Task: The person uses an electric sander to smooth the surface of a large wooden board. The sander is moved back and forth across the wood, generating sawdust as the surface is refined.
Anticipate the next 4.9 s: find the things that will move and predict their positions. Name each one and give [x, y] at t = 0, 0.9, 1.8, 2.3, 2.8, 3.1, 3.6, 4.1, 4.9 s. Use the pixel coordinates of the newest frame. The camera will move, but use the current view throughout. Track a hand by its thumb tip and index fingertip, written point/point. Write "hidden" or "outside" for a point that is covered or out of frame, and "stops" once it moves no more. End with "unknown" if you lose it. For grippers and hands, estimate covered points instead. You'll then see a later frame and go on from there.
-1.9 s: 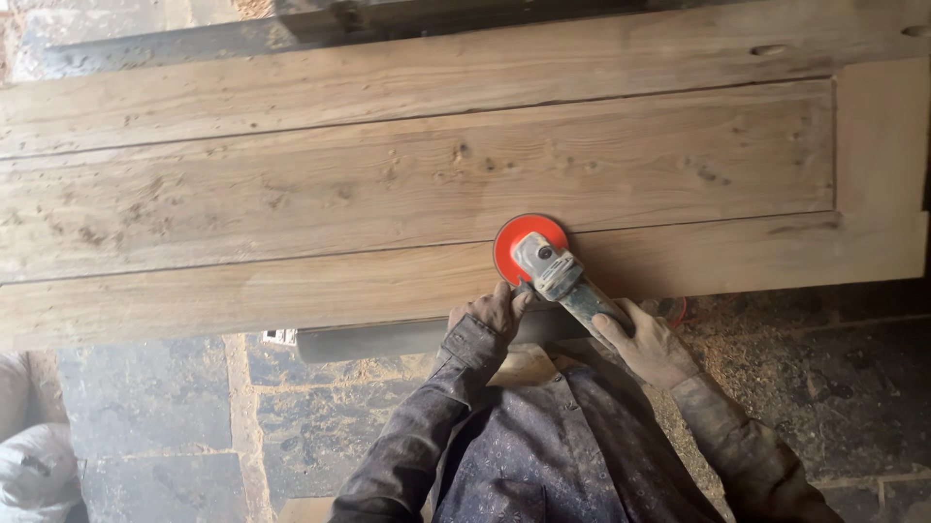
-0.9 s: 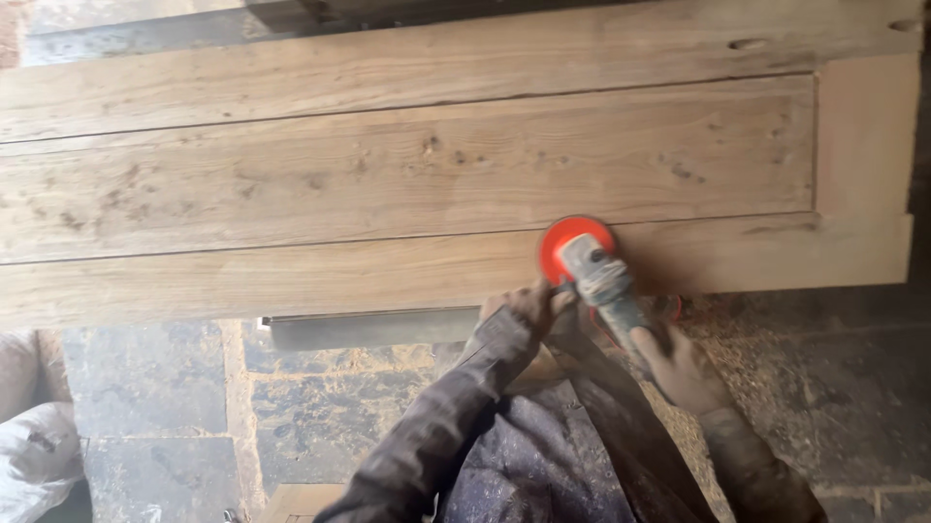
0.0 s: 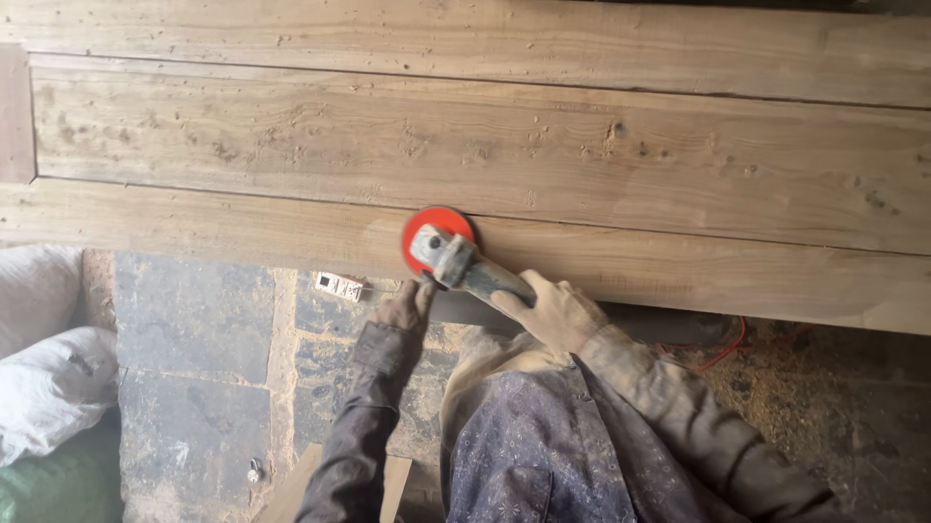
electric sander with orange disc: [455, 263] [706, 331] [461, 304] [593, 320] [718, 355] [662, 332] [387, 304] [436, 317] [759, 348]
left hand: [427, 295]/[426, 287] [675, 345]/[645, 337] [439, 338]/[429, 340] [567, 348]/[539, 348] [686, 372]/[652, 357] [634, 354]/[603, 344] [367, 349]/[370, 331] [412, 347]/[406, 355] [732, 360]/[692, 343]
right hand: [499, 300]/[524, 290] [741, 391]/[740, 381] [509, 338]/[527, 318] [641, 367]/[648, 353] [751, 412]/[756, 395] [703, 384]/[707, 366] [439, 333]/[464, 311] [474, 354]/[497, 336] [776, 411]/[764, 411]

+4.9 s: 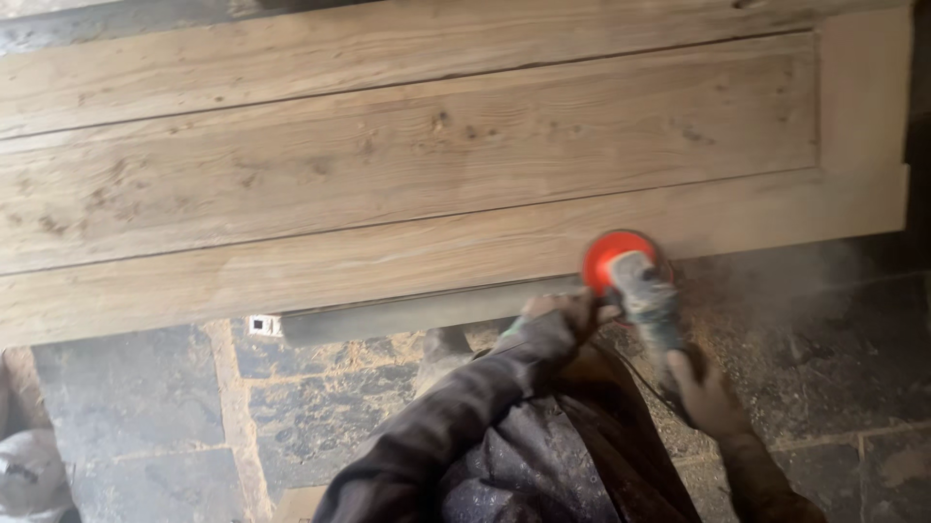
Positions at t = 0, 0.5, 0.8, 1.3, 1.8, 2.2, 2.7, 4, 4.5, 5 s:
electric sander with orange disc: [647, 298] [635, 287] [466, 272] [247, 287] [264, 282] [369, 263] [480, 252] [270, 235] [443, 215] [598, 221]
left hand: [613, 317]/[583, 308] [599, 304]/[581, 297] [439, 302]/[421, 310] [222, 340]/[231, 324] [255, 313]/[252, 313] [347, 290]/[334, 294] [441, 277]/[424, 269] [240, 281]/[249, 264] [414, 236]/[399, 227] [535, 223]/[522, 217]
right hand: [677, 354]/[675, 356] [671, 342]/[668, 346] [510, 314]/[526, 300] [272, 310]/[314, 289] [278, 303]/[318, 285] [391, 295]/[419, 285] [517, 297]/[536, 287] [292, 264]/[339, 257] [473, 261]/[496, 259] [620, 278]/[626, 277]

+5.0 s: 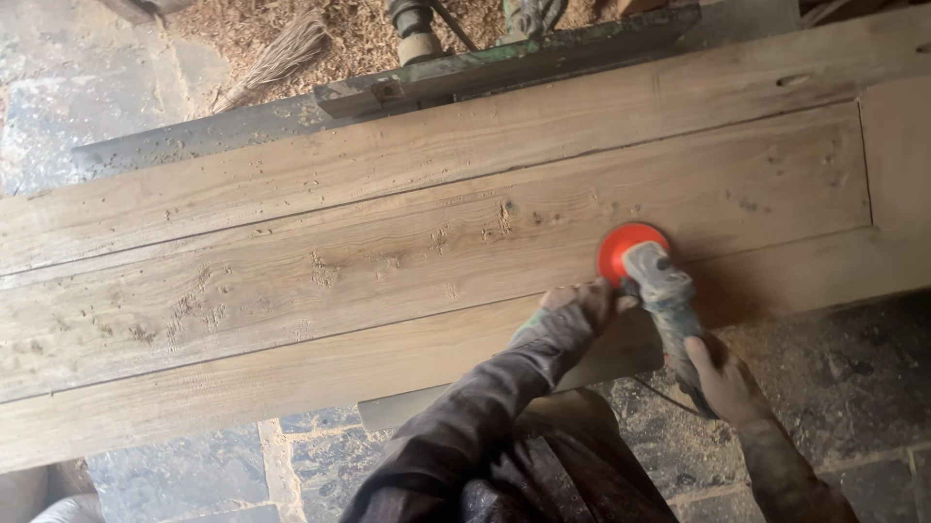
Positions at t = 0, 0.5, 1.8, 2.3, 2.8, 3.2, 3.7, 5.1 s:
electric sander with orange disc: [665, 289] [466, 301] [528, 273] [685, 258] [554, 262] [361, 296] [425, 272] [414, 255]
left hand: [612, 302]/[594, 294] [443, 327]/[430, 323] [502, 297]/[480, 294] [635, 271]/[617, 258] [525, 288]/[501, 287] [339, 362]/[347, 332] [411, 305]/[397, 304] [395, 283]/[380, 293]
right hand: [692, 340]/[690, 333] [506, 337]/[536, 310] [569, 312]/[585, 300] [714, 307]/[706, 308] [595, 301]/[607, 291] [405, 320]/[436, 299] [469, 301]/[496, 283] [456, 282]/[487, 265]

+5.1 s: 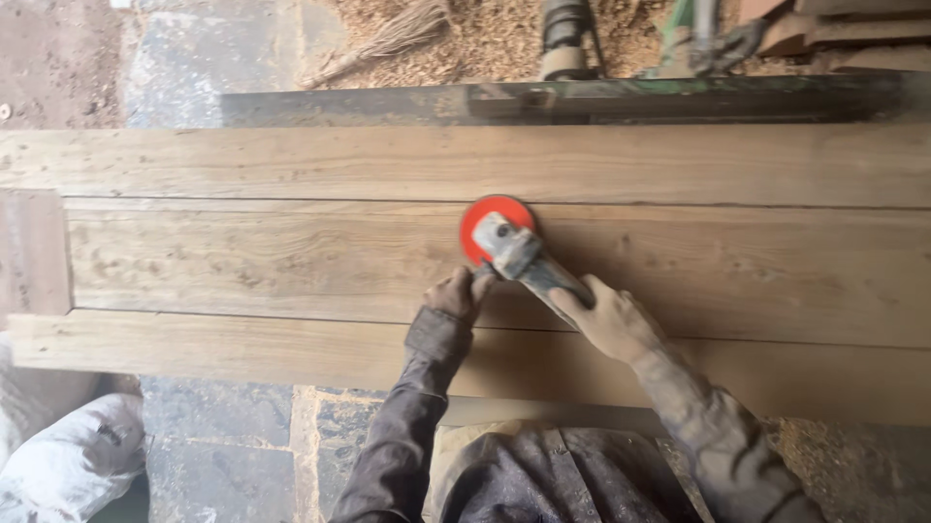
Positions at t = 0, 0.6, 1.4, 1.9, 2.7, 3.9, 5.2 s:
electric sander with orange disc: [518, 254] [381, 238] [536, 243] [633, 255] [781, 274] [421, 263] [534, 251]
left hand: [492, 277]/[472, 282] [357, 270]/[349, 271] [507, 265]/[487, 262] [605, 270]/[576, 260] [752, 283]/[711, 271] [398, 289]/[384, 297] [502, 267]/[480, 264]
right hand: [558, 294]/[586, 284] [414, 268]/[452, 267] [571, 286]/[594, 288] [669, 304]/[690, 298] [806, 334]/[795, 329] [466, 303]/[482, 276] [572, 304]/[586, 278]

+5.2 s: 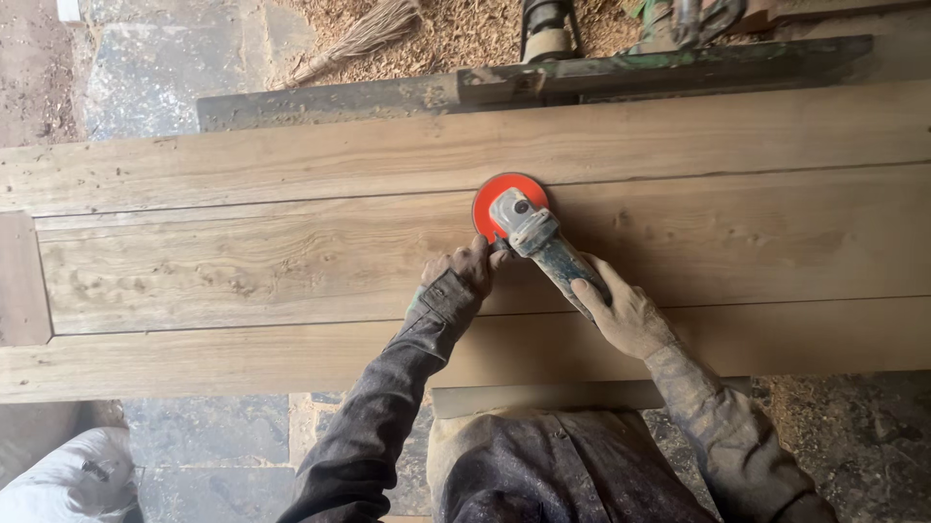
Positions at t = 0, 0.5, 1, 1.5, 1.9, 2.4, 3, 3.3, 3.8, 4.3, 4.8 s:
electric sander with orange disc: [534, 234] [601, 232] [649, 223] [696, 219] [786, 243] [537, 252] [419, 263] [514, 249] [686, 247] [772, 265] [474, 288]
left hand: [504, 253]/[481, 253] [573, 252]/[544, 250] [623, 242]/[592, 237] [673, 237]/[641, 230] [750, 251]/[714, 238] [511, 275]/[493, 271] [394, 297]/[389, 286] [488, 271]/[469, 268] [663, 260]/[632, 253] [720, 259]/[702, 255] [452, 320]/[438, 314]
right hand: [578, 281]/[587, 255] [648, 284]/[650, 258] [695, 277]/[693, 255] [738, 278]/[736, 259] [812, 308]/[803, 290] [586, 301]/[593, 273] [468, 300]/[480, 265] [561, 295]/[572, 265] [728, 307]/[728, 288] [794, 330]/[795, 314] [528, 326]/[537, 291]

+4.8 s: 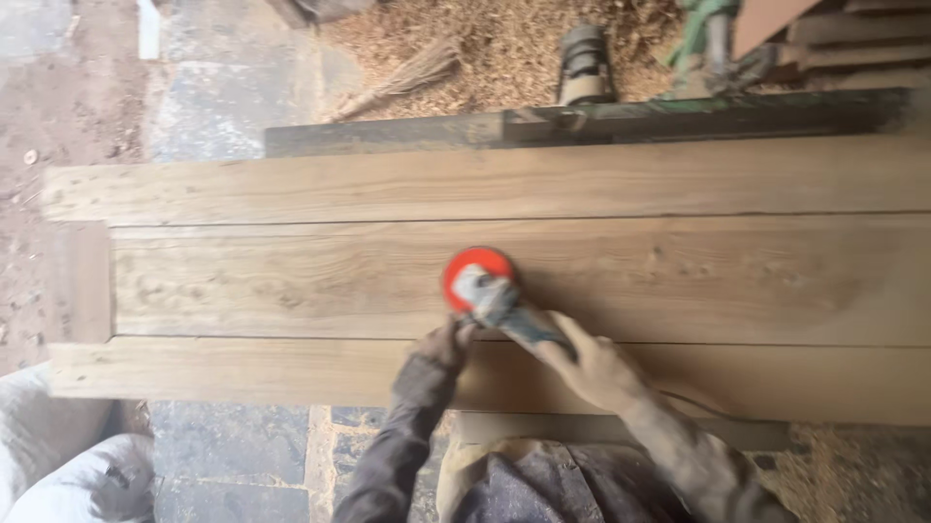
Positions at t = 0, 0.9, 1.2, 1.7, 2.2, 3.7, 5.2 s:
electric sander with orange disc: [498, 302] [557, 296] [616, 291] [714, 297] [813, 322] [509, 308] [590, 338]
left hand: [473, 330]/[460, 323] [530, 316]/[509, 309] [590, 309]/[563, 305] [692, 310]/[658, 303] [784, 324]/[747, 309] [479, 327]/[461, 318] [555, 356]/[540, 347]
right hand: [547, 345]/[558, 312] [597, 348]/[609, 318] [657, 347]/[667, 321] [750, 356]/[754, 334] [836, 386]/[828, 370] [538, 359]/[556, 333] [624, 392]/[639, 367]

